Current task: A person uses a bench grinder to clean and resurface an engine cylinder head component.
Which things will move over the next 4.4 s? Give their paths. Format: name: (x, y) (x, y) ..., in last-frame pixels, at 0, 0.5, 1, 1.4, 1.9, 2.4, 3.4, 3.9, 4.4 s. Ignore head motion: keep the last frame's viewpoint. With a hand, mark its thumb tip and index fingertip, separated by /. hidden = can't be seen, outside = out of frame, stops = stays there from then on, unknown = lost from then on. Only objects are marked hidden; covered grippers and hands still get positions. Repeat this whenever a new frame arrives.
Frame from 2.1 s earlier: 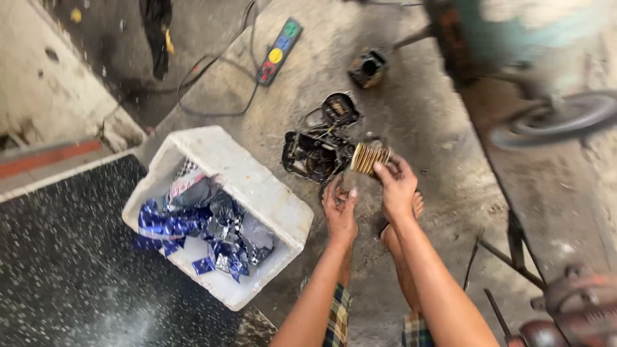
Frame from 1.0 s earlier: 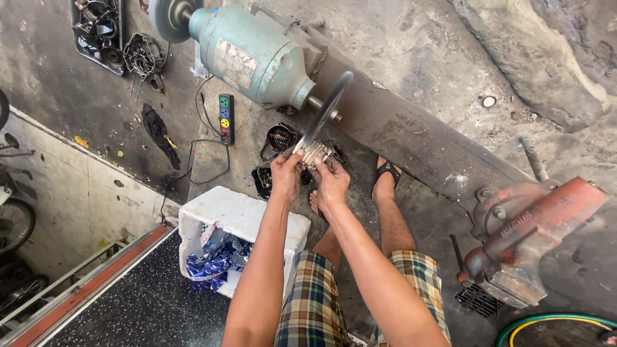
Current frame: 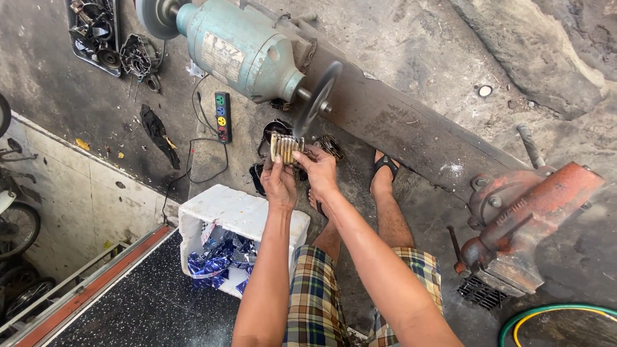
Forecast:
square finned cylinder head cover: (286, 148) (298, 148) (303, 149) (302, 150) (304, 153) (302, 153) (308, 154) (300, 156) (314, 151)
left hand: (277, 154)/(274, 147) (296, 153)/(289, 150) (311, 157)/(299, 154) (310, 152)/(299, 148) (310, 156)/(299, 153) (312, 156)/(300, 154) (314, 158)/(305, 155) (307, 167)/(295, 164) (305, 156)/(300, 151)
right hand: (294, 153)/(301, 144) (309, 154)/(314, 150) (311, 143)/(309, 143) (312, 146)/(308, 147) (313, 150)/(310, 152) (311, 150)/(308, 154) (315, 148)/(312, 153) (311, 152)/(306, 151) (312, 159)/(320, 153)

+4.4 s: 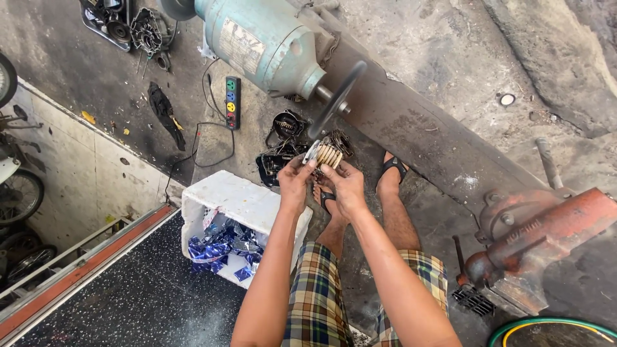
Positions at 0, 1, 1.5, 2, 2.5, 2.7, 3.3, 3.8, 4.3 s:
square finned cylinder head cover: (325, 156) (303, 144) (318, 158) (312, 150) (312, 150) (314, 149) (314, 153) (313, 153) (329, 159)
left hand: (315, 162)/(309, 155) (292, 146)/(288, 144) (313, 163)/(305, 154) (321, 155)/(306, 148) (323, 155)/(310, 148) (325, 154)/(311, 148) (326, 159)/(311, 152) (321, 160)/(304, 155) (313, 154)/(311, 155)
right hand: (322, 166)/(330, 158) (303, 153)/(310, 144) (319, 167)/(328, 155) (321, 151)/(317, 146) (322, 152)/(317, 148) (323, 153)/(318, 150) (324, 156)/(318, 152) (323, 155)/(316, 150) (332, 149)/(336, 155)

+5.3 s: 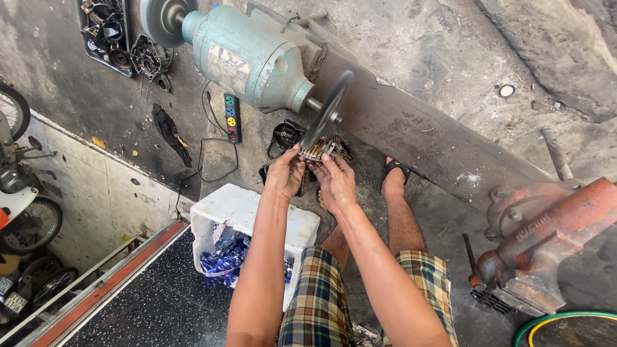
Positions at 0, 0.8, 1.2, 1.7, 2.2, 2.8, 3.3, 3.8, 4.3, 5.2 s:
square finned cylinder head cover: (316, 150) (315, 148) (326, 162) (330, 152) (328, 151) (307, 146) (323, 151) (315, 157) (308, 159) (314, 160)
left hand: (297, 147)/(298, 147) (296, 145)/(297, 146) (310, 155)/(310, 161) (309, 150)/(311, 158) (308, 148)/(306, 152) (289, 141)/(289, 145) (305, 144)/(303, 151) (306, 162)/(306, 166) (297, 159)/(298, 160) (312, 166)/(308, 164)
right hand: (325, 153)/(326, 153) (324, 153)/(324, 153) (342, 166)/(342, 165) (340, 152)/(346, 155) (336, 157)/(340, 161) (317, 151)/(320, 155) (331, 157)/(335, 162) (313, 165)/(319, 161) (309, 162)/(315, 155) (327, 157)/(330, 152)

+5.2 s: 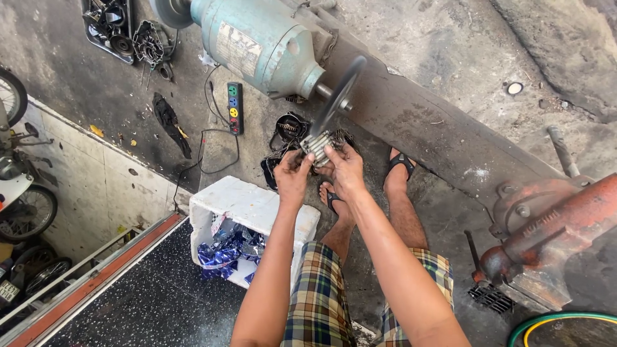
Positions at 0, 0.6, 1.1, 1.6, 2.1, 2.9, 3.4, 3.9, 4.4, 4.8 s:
square finned cylinder head cover: (318, 148) (324, 168) (319, 167) (318, 194) (313, 160) (312, 141) stops
small oblong ribbed engine side cover: (291, 126) (291, 126) (291, 126) (291, 126) (291, 126) (262, 159) (260, 203) (289, 190) (307, 177) (310, 174)
left hand: (315, 155)/(311, 153) (309, 184)/(320, 182) (308, 174)/(303, 167) (296, 204)/(298, 203) (280, 205)/(283, 203) (268, 207)/(272, 207) (298, 201)/(291, 194) (301, 181)/(295, 178) (302, 172)/(297, 171) (300, 173)/(296, 174)
right hand: (330, 147)/(332, 143) (341, 172)/(340, 158) (336, 169)/(337, 153) (330, 192)/(338, 188) (318, 158)/(319, 154) (282, 157)/(291, 148) (298, 195)/(302, 186) (308, 175)/(310, 172) (307, 167)/(309, 164) (305, 168)/(308, 164)

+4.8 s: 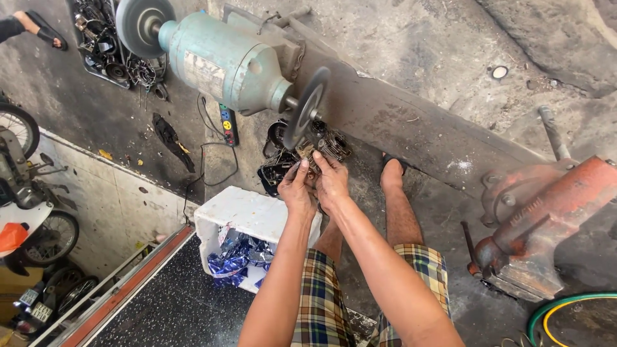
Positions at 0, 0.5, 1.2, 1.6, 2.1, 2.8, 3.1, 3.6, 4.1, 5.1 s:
small oblong ribbed engine side cover: (307, 151) (304, 156) (312, 156) (306, 152) (296, 154) (306, 168) (299, 164) (299, 161) stops
left hand: (305, 163)/(300, 165) (301, 163)/(298, 165) (302, 157)/(300, 157) (291, 153)/(290, 157) (283, 154)/(282, 156) (301, 180)/(296, 173) (307, 173)/(297, 169) (307, 166)/(299, 165) (305, 170)/(296, 167) (291, 158)/(289, 161)
right hand: (309, 156)/(313, 151) (305, 157)/(310, 150) (316, 161)/(328, 155) (313, 155)/(321, 149) (298, 152)/(306, 144) (304, 173)/(310, 164) (311, 162)/(308, 159) (312, 157)/(310, 154) (316, 157)/(312, 154) (305, 160)/(314, 156)

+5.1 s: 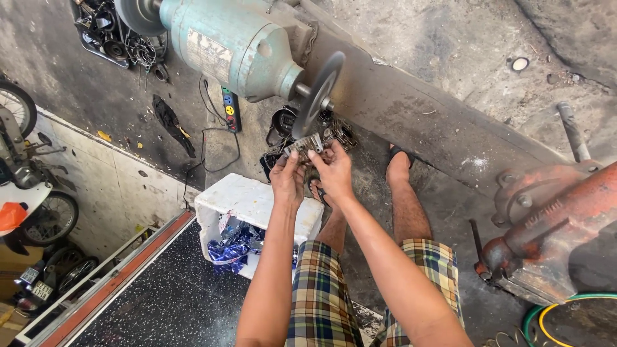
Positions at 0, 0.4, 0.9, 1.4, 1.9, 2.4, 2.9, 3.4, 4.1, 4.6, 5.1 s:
small oblong ribbed engine side cover: (305, 147) (301, 143) (318, 150) (312, 144) (316, 141) (316, 141) (307, 136) (306, 134) (301, 129) (310, 130) (302, 129)
left hand: (295, 150)/(293, 152) (290, 149)/(289, 153) (303, 152)/(302, 153) (296, 143)/(299, 142) (295, 139)/(299, 142) (299, 140)/(301, 143) (292, 135)/(295, 136) (283, 127)/(296, 133) (280, 122)/(293, 128) (289, 122)/(304, 127) (275, 125)/(293, 132)
right hand: (310, 153)/(319, 148) (301, 145)/(311, 137) (328, 155)/(331, 151) (324, 135)/(322, 141) (327, 128)/(326, 136) (328, 132)/(327, 139) (321, 126)/(318, 132) (324, 132)/(322, 137) (319, 135)/(316, 131) (326, 138)/(324, 134) (317, 136)/(315, 135)

